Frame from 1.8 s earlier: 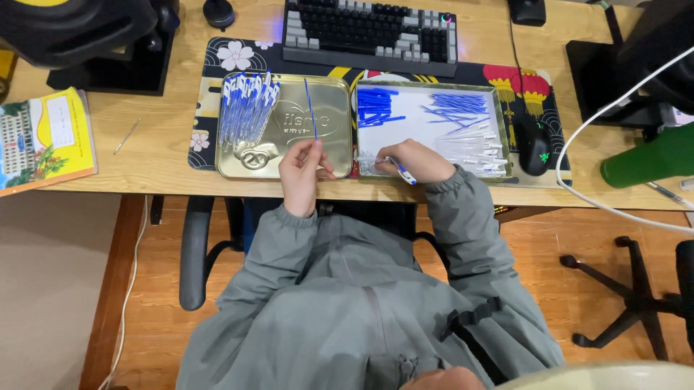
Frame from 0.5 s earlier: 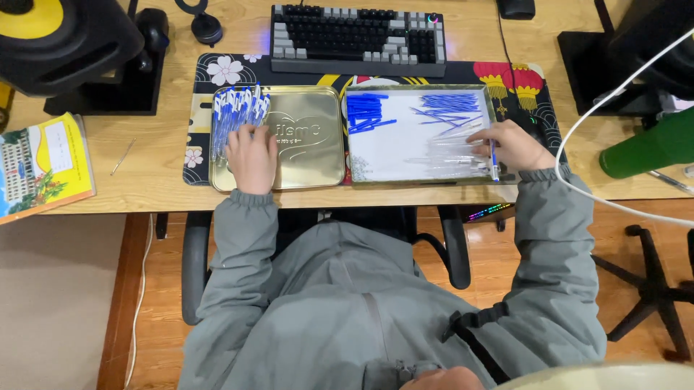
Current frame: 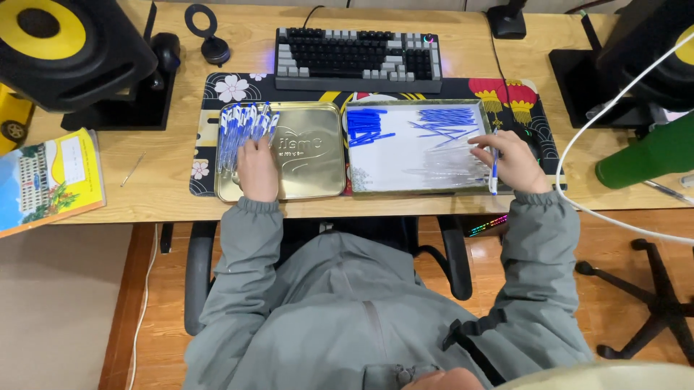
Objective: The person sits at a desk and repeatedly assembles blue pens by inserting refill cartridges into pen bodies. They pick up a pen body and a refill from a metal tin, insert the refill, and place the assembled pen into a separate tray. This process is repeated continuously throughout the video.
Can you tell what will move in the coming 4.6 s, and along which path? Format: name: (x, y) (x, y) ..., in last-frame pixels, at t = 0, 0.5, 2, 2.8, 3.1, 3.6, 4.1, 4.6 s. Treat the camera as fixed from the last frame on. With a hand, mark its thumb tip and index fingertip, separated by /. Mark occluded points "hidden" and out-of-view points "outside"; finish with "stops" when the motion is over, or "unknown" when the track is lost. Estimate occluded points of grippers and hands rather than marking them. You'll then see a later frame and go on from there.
blue and white pen: (493, 171) (406, 214) (408, 226) (405, 226) (409, 223) (405, 240) (381, 204) (387, 201)
clear pen body with white clip: hidden (372, 194) (361, 187) (360, 189) (360, 188) (366, 200) (330, 182) (313, 177)
blue pen plunger: hidden hidden (353, 186) (352, 189) (354, 188) (381, 208) hidden hidden
left hand: (266, 150)/(266, 144) (366, 206)/(373, 192) (361, 191)/(359, 181) (361, 191)/(362, 180) (362, 192)/(361, 181) (370, 200)/(375, 196) (327, 183)/(332, 176) (314, 174)/(312, 168)
right hand: (475, 152)/(473, 143) (375, 187)/(374, 185) (374, 195)/(375, 191) (372, 199)/(371, 193) (372, 198)/(371, 193) (382, 209)/(383, 204) (359, 186)/(360, 183) (360, 189)/(358, 188)

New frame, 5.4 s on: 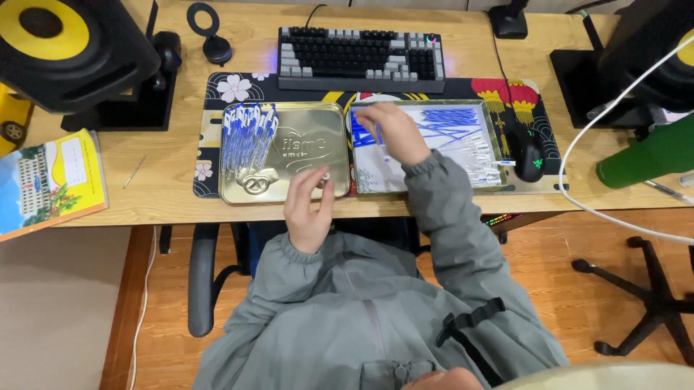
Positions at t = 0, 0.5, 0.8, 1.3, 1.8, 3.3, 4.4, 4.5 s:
blue and white pen: (378, 135) (394, 200) (394, 190) (461, 173) (439, 167) (484, 172) (423, 227) (432, 226)
clear pen body with white clip: (325, 177) (379, 169) (378, 155) (459, 116) (412, 130) (450, 159) hidden hidden
left hand: (328, 181)/(325, 168) (347, 180)/(351, 173) (364, 194)/(368, 183) (359, 193)/(365, 182) (356, 191)/(363, 182) (279, 159)/(271, 148) (354, 195)/(359, 185) (346, 189)/(355, 180)
right hand: (357, 120)/(355, 117) (375, 171)/(369, 162) (373, 151)/(367, 152) (443, 120)/(437, 120) (400, 134)/(401, 140) (461, 161)/(458, 153) (397, 189)/(374, 181) (407, 189)/(377, 181)

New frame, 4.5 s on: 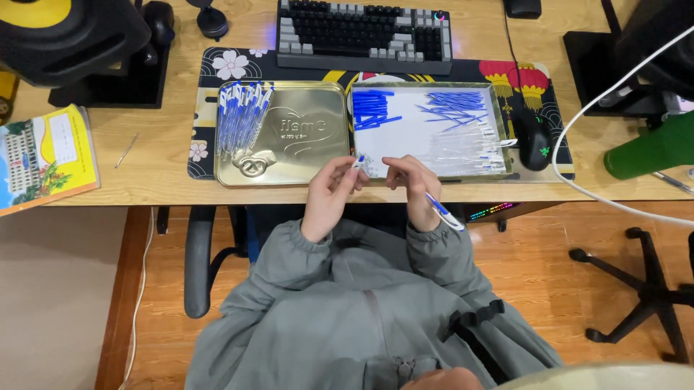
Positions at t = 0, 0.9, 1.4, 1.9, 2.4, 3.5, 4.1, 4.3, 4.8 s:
blue and white pen: (440, 209) (395, 205) (409, 216) (418, 211) (393, 142) (402, 183) (402, 189) stops
clear pen body with white clip: (358, 164) (348, 155) (354, 165) (380, 179) (357, 160) (394, 145) (386, 133) (385, 133) (382, 137)
blue pen plunger: (361, 158) (334, 151) (351, 167) (367, 134) (378, 112) (401, 106) stops
left hand: (351, 169)/(360, 161) (350, 156)/(345, 148) (359, 162)/(351, 161) (380, 177)/(382, 172) (355, 164)/(357, 154) (359, 171)/(361, 164) (368, 180)/(368, 177) stops
right hand: (415, 170)/(384, 161) (364, 169)/(365, 163) (386, 171)/(375, 162) (391, 190)/(382, 182) (377, 112)/(377, 108) (377, 153)/(375, 145) (374, 155)/(370, 147) (375, 156)/(369, 148) (368, 162)/(368, 146)

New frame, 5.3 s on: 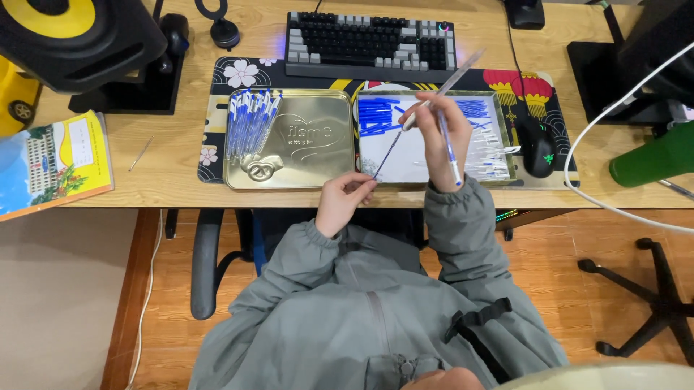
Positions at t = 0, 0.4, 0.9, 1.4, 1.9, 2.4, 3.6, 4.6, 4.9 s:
blue and white pen: (449, 147) (430, 166) (413, 144) (420, 163) (460, 126) (498, 170) (446, 194) (419, 210) (406, 208)
clear pen body with white clip: (445, 88) (397, 133) (400, 139) (425, 146) (448, 152) (470, 158) hidden hidden hidden
thin blue ink refill: (387, 154) (377, 162) (334, 127) (361, 149) (449, 104) hidden hidden hidden hidden
clear pen body with white clip: hidden hidden hidden hidden hidden hidden (305, 125) (351, 166) (352, 166)
blue pen plunger: hidden hidden hidden hidden hidden hidden (311, 114) (338, 161) (337, 163)
left hand: (373, 183)/(374, 179) (370, 180)/(370, 176) (336, 160)/(338, 157) (358, 169)/(360, 166) (314, 149)/(321, 143) (284, 139)/(276, 131) (298, 147)/(295, 127) (351, 172)/(348, 160) (353, 170)/(344, 155)
right hand: (418, 106)/(415, 96) (383, 137)/(382, 136) (396, 143)/(393, 140) (373, 153)/(363, 141) (466, 108)/(462, 109) (469, 163)/(466, 154) (412, 167)/(407, 164) (396, 180)/(396, 159) (368, 180)/(370, 173)

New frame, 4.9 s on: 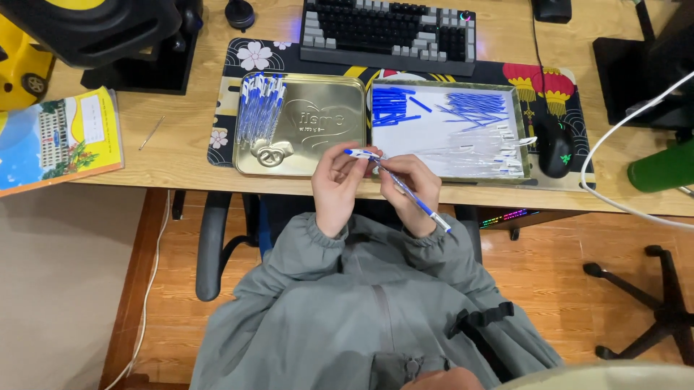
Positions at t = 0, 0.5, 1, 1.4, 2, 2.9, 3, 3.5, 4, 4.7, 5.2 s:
blue and white pen: (416, 200) (414, 202) (427, 204) (419, 216) (421, 131) (399, 185) (399, 185) (430, 159) (452, 155) (416, 163) (447, 160)
clear pen body with white clip: (363, 155) (363, 157) (374, 165) (386, 177) (354, 149) (363, 156) (373, 155) (406, 118) (416, 120) (389, 161) (420, 131)
blue pen plunger: (348, 152) (350, 157) (366, 167) (390, 179) (404, 112) hidden hidden hidden hidden hidden hidden
thin blue ink refill: hidden hidden hidden hidden hidden hidden hidden (384, 158) (388, 143) (316, 119) hidden
left hand: (364, 160)/(356, 144) (368, 162)/(362, 147) (376, 168)/(371, 156) (383, 172)/(390, 166) (350, 149)/(355, 140) (335, 144)/(333, 140) (343, 148)/(342, 146) (380, 170)/(382, 162) (376, 166)/(378, 159) (332, 142)/(334, 138) (370, 161)/(371, 146)
right hand: (380, 170)/(382, 163) (377, 168)/(378, 163) (388, 171)/(381, 163) (396, 184)/(393, 178) (411, 113)/(406, 108) (367, 167)/(366, 146) (367, 161)/(367, 146) (402, 115)/(399, 111) (406, 132)/(406, 121) (389, 169)/(392, 169) (417, 135)/(407, 125)

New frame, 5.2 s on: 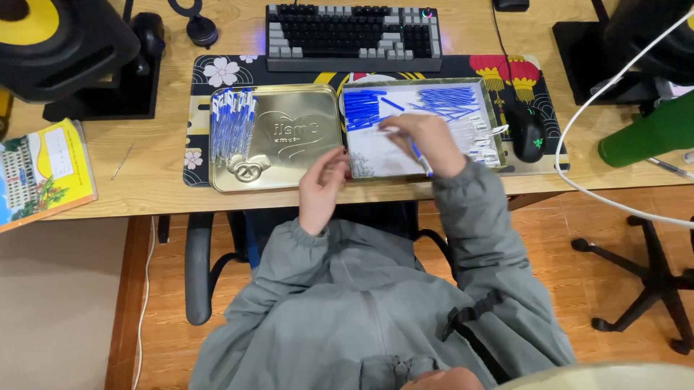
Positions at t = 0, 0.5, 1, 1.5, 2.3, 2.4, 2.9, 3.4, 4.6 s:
blue and white pen: (420, 156) (479, 131) (490, 148) (489, 150) (429, 193) (423, 196) (419, 214) (396, 200) (378, 218)
clear pen body with white clip: (390, 130) (455, 126) (458, 138) (455, 140) hidden hidden hidden hidden hidden
clear pen body with white clip: hidden hidden hidden hidden (372, 180) (364, 187) (342, 180) (323, 166) (341, 178)
blue pen plunger: hidden hidden hidden hidden hidden hidden (342, 169) (301, 164) (340, 185)
left hand: (344, 166)/(344, 150) (270, 142)/(273, 133) (250, 144)/(252, 138) (257, 153)/(254, 144) (349, 193)/(361, 181) (358, 199)/(365, 182) (345, 182)/(348, 167) (322, 170)/(311, 156) (343, 179)/(341, 171)
right hand: (388, 135)/(377, 125) (460, 127)/(461, 121) (473, 140)/(472, 132) (471, 140)/(467, 131) (395, 168)/(390, 163) (385, 173)/(381, 170) (397, 181)/(367, 173) (356, 176)/(355, 169) (356, 183)/(346, 170)

